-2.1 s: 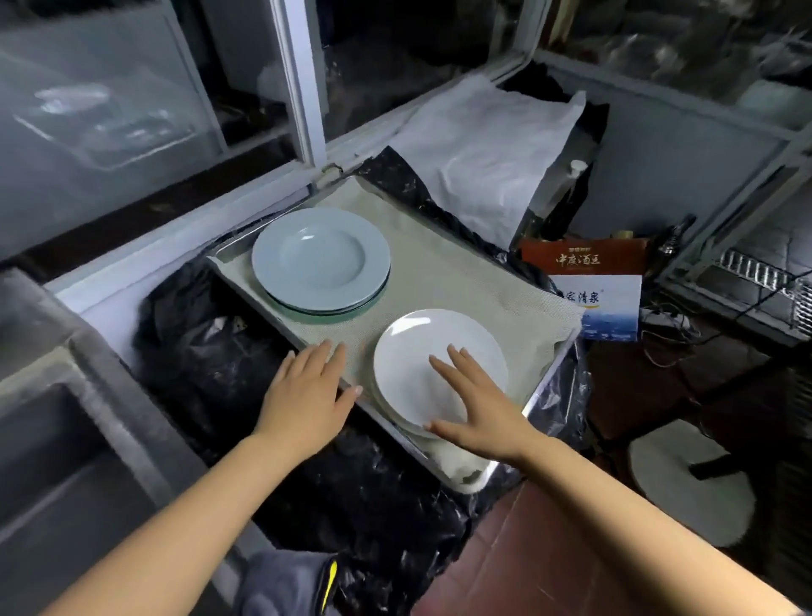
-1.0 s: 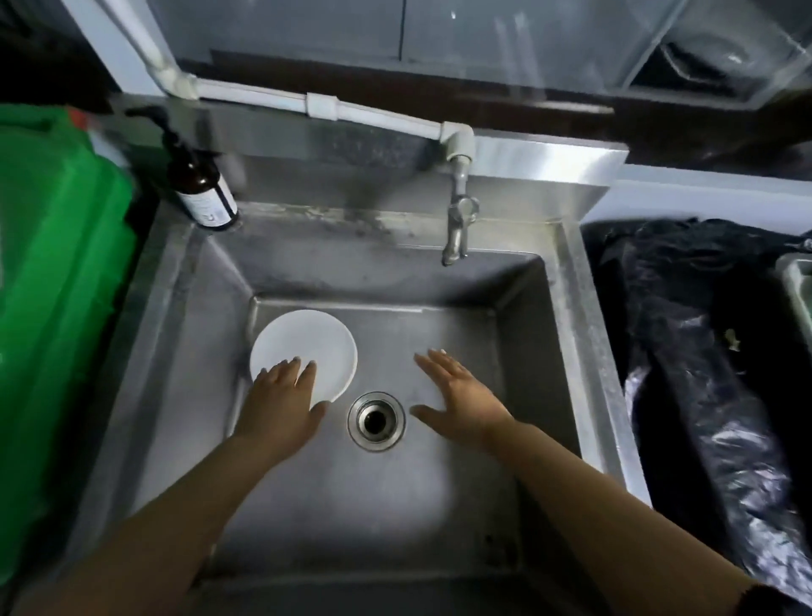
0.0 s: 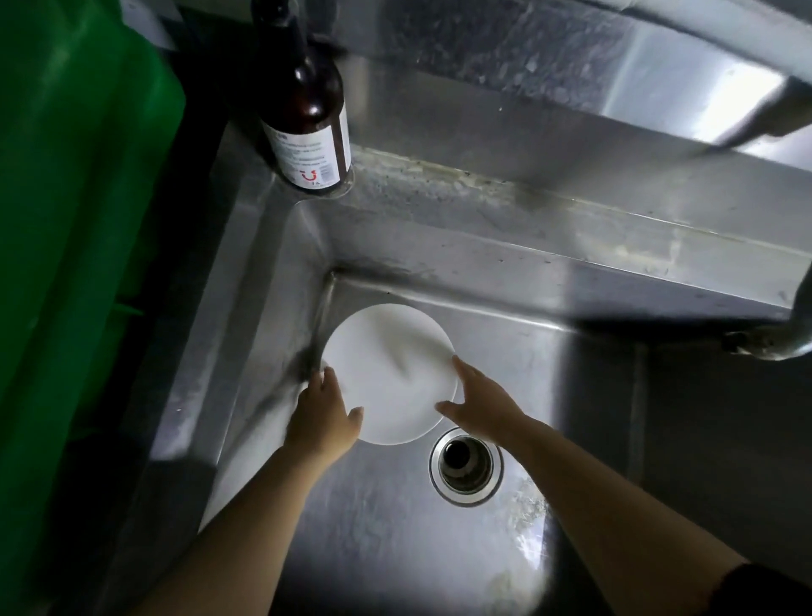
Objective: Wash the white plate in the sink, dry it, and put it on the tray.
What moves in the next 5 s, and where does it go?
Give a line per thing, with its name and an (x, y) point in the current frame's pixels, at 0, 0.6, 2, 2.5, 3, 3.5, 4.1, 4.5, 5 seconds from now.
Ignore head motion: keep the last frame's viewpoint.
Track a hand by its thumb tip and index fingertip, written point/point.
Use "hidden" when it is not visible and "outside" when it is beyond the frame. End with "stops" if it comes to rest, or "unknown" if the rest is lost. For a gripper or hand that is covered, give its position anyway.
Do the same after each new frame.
white plate: (390, 373) (420, 391) (525, 424) (593, 480) outside outside outside hidden hidden
left hand: (362, 402)/(324, 363) (376, 430)/(347, 399) (483, 449)/(477, 417) (536, 521)/(564, 491) outside outside outside unknown
right hand: (435, 403)/(454, 351) (403, 402)/(428, 352) (574, 422)/(591, 389) (645, 489)/(685, 419) outside outside outside unknown

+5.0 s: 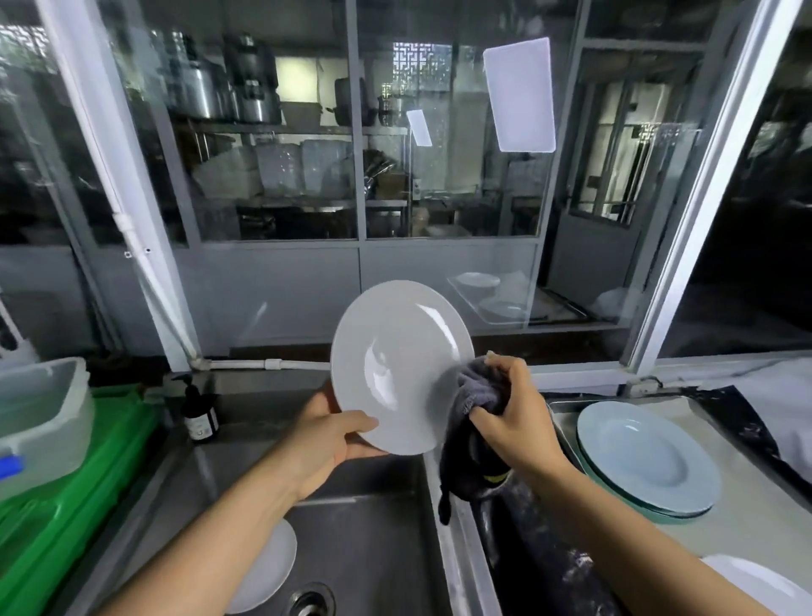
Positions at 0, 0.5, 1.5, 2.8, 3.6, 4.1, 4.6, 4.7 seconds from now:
white plate: (402, 367) (342, 347) (260, 341) (258, 377) (350, 319) (379, 368) (358, 396) (348, 391)
gray cloth with yellow trim: (473, 429) (363, 385) (270, 391) (304, 391) (361, 374) (440, 384) (441, 388) (419, 385)
left hand: (376, 424)/(375, 383) (312, 406)/(321, 366) (226, 411)/(247, 374) (211, 439)/(248, 396) (341, 359)/(360, 337) (360, 356)/(338, 344) (333, 411)/(346, 386) (335, 404)/(345, 387)
right hand: (471, 408)/(481, 362) (361, 414)/(367, 362) (267, 423)/(267, 375) (318, 414)/(298, 348) (366, 395)/(341, 348) (417, 357)/(427, 327) (432, 359)/(441, 328) (413, 350)/(422, 304)

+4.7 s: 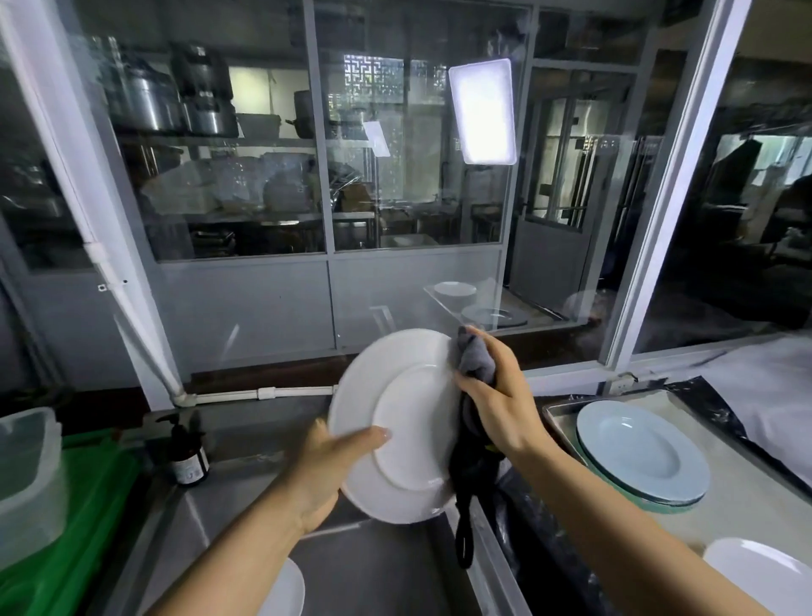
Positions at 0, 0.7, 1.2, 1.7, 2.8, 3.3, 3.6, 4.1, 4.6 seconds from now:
white plate: (403, 425) (351, 417) (348, 432) (340, 418) (360, 426) (357, 420) (360, 412) (361, 445) (372, 467)
gray cloth with yellow trim: (475, 413) (419, 431) (414, 416) (347, 427) (416, 444) (435, 431) (438, 435) (405, 456) (390, 519)
left hand: (396, 442)/(396, 421) (350, 417)/(343, 410) (314, 400)/(336, 409) (302, 400)/(336, 404) (316, 411)/(357, 410) (296, 398)/(338, 397) (294, 389)/(336, 391) (333, 421)/(364, 466) (358, 477)/(363, 481)
right hand: (456, 376)/(462, 329) (400, 410)/(421, 351) (394, 401)/(406, 355) (335, 472)/(333, 407) (413, 481)/(421, 417) (427, 453)/(443, 394) (415, 443)/(446, 375) (389, 483)/(399, 409) (389, 548)/(385, 484)

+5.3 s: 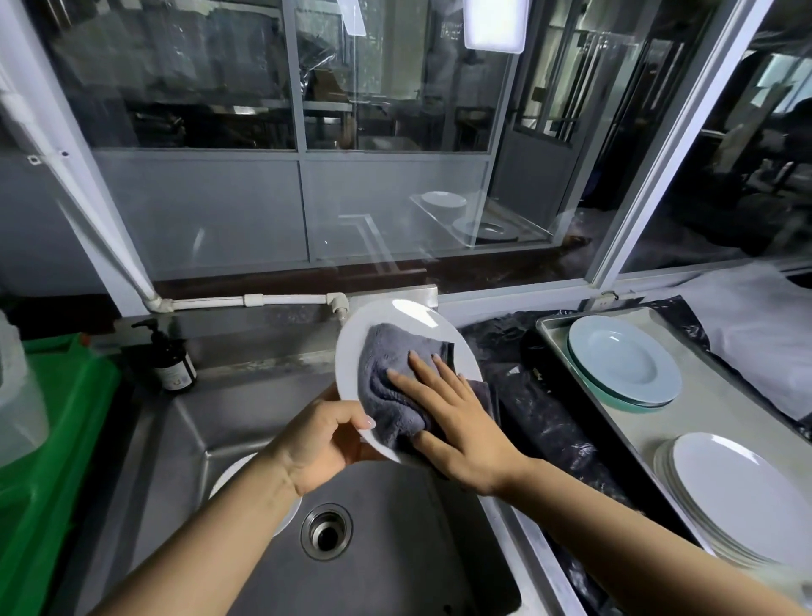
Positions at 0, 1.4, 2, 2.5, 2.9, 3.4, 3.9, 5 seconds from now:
white plate: (407, 380) (402, 542) (446, 537) (634, 494) (805, 493) (796, 495) (771, 488) (769, 484)
gray cloth with yellow trim: (409, 386) (521, 610) (527, 615) stops
left hand: (373, 427)/(400, 375) (362, 578)/(389, 535) (402, 574)/(427, 528) (578, 527)/(588, 485) (726, 457)/(720, 458) (718, 484)/(677, 464) (708, 482)/(657, 465) (539, 458)/(497, 427)
right hand: (412, 428)/(393, 365) outside/(527, 591) outside/(532, 577) (663, 547)/(666, 488) outside outside (801, 550)/(795, 495) (593, 472)/(584, 429)

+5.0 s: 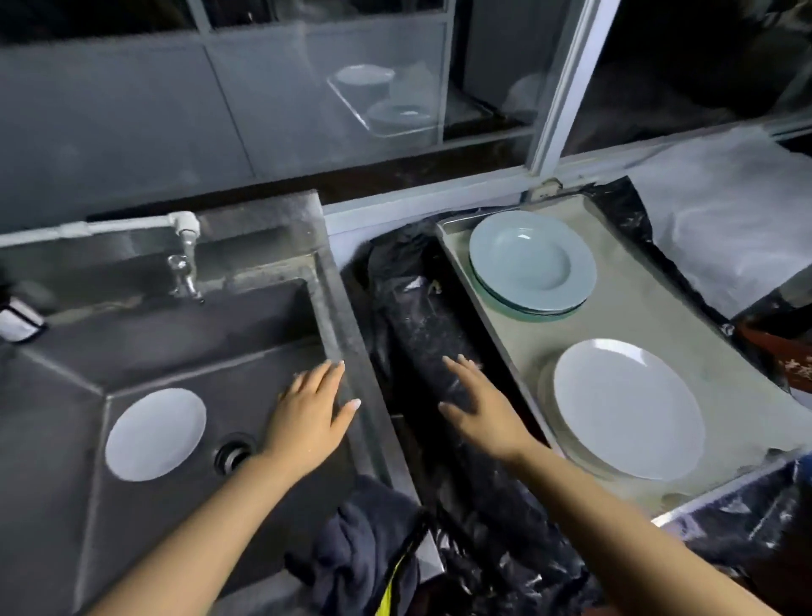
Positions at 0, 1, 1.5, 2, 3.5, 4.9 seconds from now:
white plate: (156, 433) (156, 433) (156, 433) (164, 433) (127, 417) (190, 492)
left hand: (363, 396)/(339, 360) (101, 461)/(90, 455) (134, 442)/(108, 440) (146, 441)/(109, 444) (84, 441)/(77, 443) (167, 549)/(167, 506)
right hand: (439, 403)/(441, 354) (198, 406)/(211, 385) (194, 411)/(209, 401) (192, 414)/(196, 409) (163, 397)/(168, 381) (347, 580)/(337, 511)

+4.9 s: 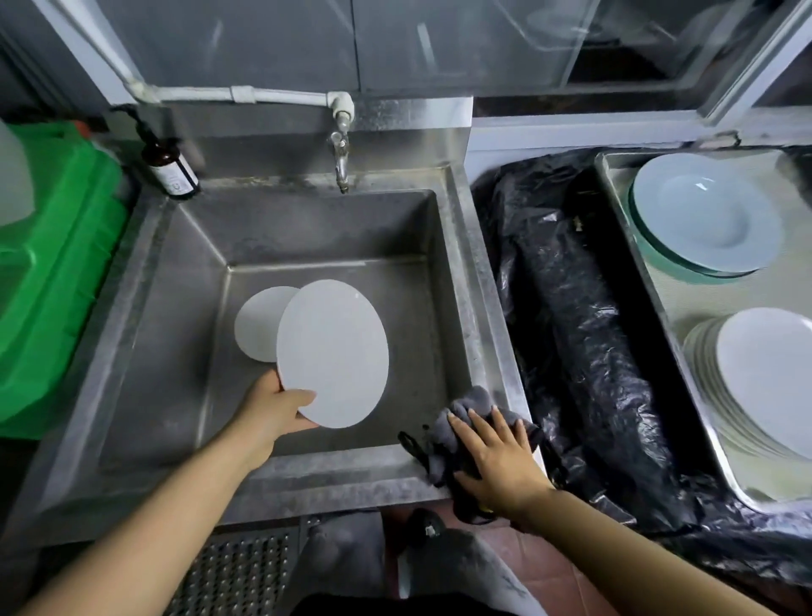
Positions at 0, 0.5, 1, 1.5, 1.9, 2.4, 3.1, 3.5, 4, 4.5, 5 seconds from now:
white plate: (332, 353) (324, 333) (267, 172) outside outside outside outside outside outside outside outside
gray cloth with yellow trim: (469, 447) (465, 410) (385, 258) (406, 139) outside outside outside outside outside outside outside
left hand: (315, 393)/(315, 359) (311, 385)/(305, 341) (242, 252)/(242, 209) (227, 119)/(232, 45) (259, 53)/outside (249, 52)/outside outside (279, 13)/outside outside outside outside
right hand: (456, 467)/(451, 408) (478, 399)/(458, 359) (394, 245)/(397, 192) (423, 122)/(439, 10) outside outside outside outside (292, 72)/outside outside outside

